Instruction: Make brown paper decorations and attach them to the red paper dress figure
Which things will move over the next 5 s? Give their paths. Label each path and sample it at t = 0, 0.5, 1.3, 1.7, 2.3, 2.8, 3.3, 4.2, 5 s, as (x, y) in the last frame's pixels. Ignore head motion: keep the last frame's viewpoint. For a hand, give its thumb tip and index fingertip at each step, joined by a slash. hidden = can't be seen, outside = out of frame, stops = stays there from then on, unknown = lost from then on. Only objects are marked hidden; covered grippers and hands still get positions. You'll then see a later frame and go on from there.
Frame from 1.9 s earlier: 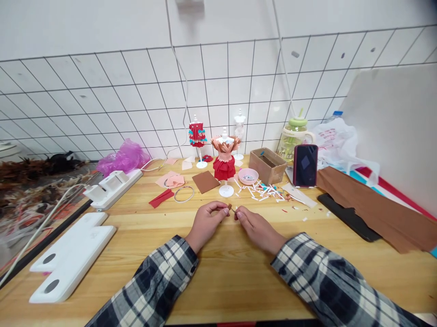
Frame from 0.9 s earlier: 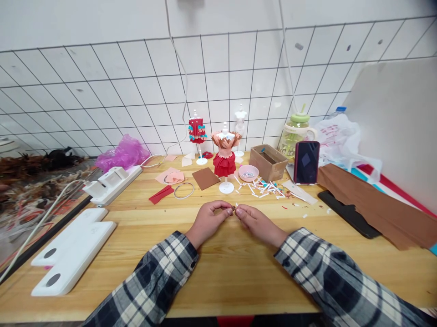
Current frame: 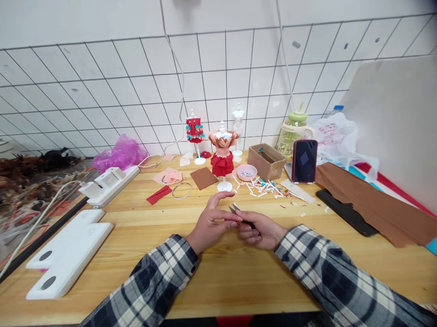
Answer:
small brown paper bow: (239, 223) (236, 213) (234, 212) (235, 208) stops
black thread snips: (242, 217) (244, 211) (248, 203) hidden hidden hidden hidden hidden hidden
left hand: (237, 222)/(240, 220) (237, 216)/(236, 212) (236, 218)/(235, 214) (230, 212)/(231, 214) (228, 207)/(228, 208) (230, 209)/(231, 211) (231, 210)/(231, 212) (231, 210)/(231, 211) (231, 210)/(231, 207)

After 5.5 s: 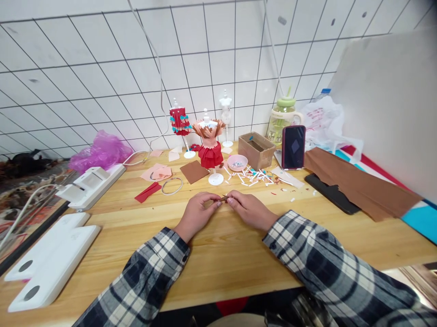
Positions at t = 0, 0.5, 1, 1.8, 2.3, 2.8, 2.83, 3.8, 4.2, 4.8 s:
small brown paper bow: (224, 199) (220, 199) (225, 201) (222, 201) (222, 208) (222, 206) (223, 205) (220, 194) (223, 196) (223, 197)
black thread snips: hidden (241, 195) (247, 197) (260, 201) stops
right hand: (228, 200)/(226, 203) (238, 198)/(237, 192) (227, 204)/(226, 203) (224, 203)/(225, 204) (224, 205)/(226, 206) (223, 202)/(227, 204) (224, 200)/(228, 203) (221, 205)/(223, 206) (228, 201)/(227, 204) (226, 200)/(228, 201)

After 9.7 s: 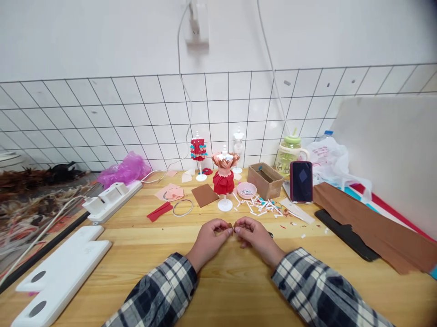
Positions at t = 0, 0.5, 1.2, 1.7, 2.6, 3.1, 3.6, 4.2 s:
small brown paper bow: (232, 227) (231, 229) (227, 226) (227, 225) (237, 214) (224, 175) stops
mini mannequin in red paper dress with brown collar: (224, 179) (224, 179) (224, 179) (224, 179) (223, 183) (220, 196) (223, 194) (224, 195)
left hand: (232, 231)/(230, 232) (231, 232)/(229, 235) (233, 229)/(231, 231) (232, 230)/(228, 235) (228, 200)/(228, 207) (226, 221)/(225, 232) (228, 220)/(228, 229) (229, 221)/(232, 228)
right hand: (234, 229)/(235, 228) (234, 230)/(235, 228) (233, 223)/(233, 224) (231, 228)/(233, 228) (242, 214)/(242, 213) (229, 175)/(232, 174) stops

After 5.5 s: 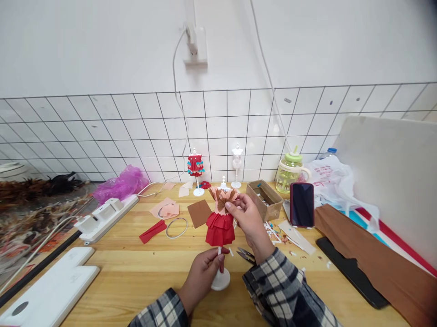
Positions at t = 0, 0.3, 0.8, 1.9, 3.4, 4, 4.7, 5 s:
small brown paper bow: (223, 203) (219, 199) (210, 199) (219, 190) stops
mini mannequin in red paper dress with brown collar: (221, 224) (217, 220) (210, 218) (220, 195) stops
folded brown paper sheet: (199, 213) (199, 213) (199, 213) (199, 213) (221, 263) (214, 288) (213, 282) (212, 279)
left hand: (224, 254)/(229, 254) (222, 249)/(226, 252) (220, 246)/(222, 255) (218, 216)/(216, 210) (211, 249)/(214, 247) (206, 252)/(214, 249) (208, 256)/(214, 243) (209, 255)/(213, 243)
right hand: (226, 202)/(232, 199) (233, 203)/(231, 201) (250, 222)/(239, 223) (232, 266)/(229, 272) (236, 260)/(236, 242) (236, 276)/(225, 286) (231, 274)/(222, 260) (254, 255)/(255, 248)

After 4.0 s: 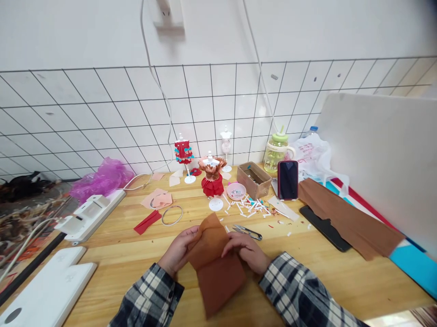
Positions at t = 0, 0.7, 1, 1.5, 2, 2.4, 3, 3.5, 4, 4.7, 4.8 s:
black thread snips: (248, 233) (248, 233) (245, 229) (246, 216) (244, 225) (235, 216) (236, 232) (235, 232) (234, 234) stops
folded brown paper sheet: (215, 262) (213, 257) (213, 254) (212, 253) stops
left hand: (204, 233)/(211, 229) (206, 236)/(210, 225) (207, 236)/(209, 225) (203, 230)/(207, 221) stops
right hand: (233, 249)/(224, 258) (229, 248)/(219, 238) (247, 229)/(248, 223) (249, 222)/(246, 218) (249, 231)/(241, 229) (240, 214)/(240, 225) (240, 225)/(244, 237) (242, 226)/(245, 235) (240, 228)/(243, 238) stops

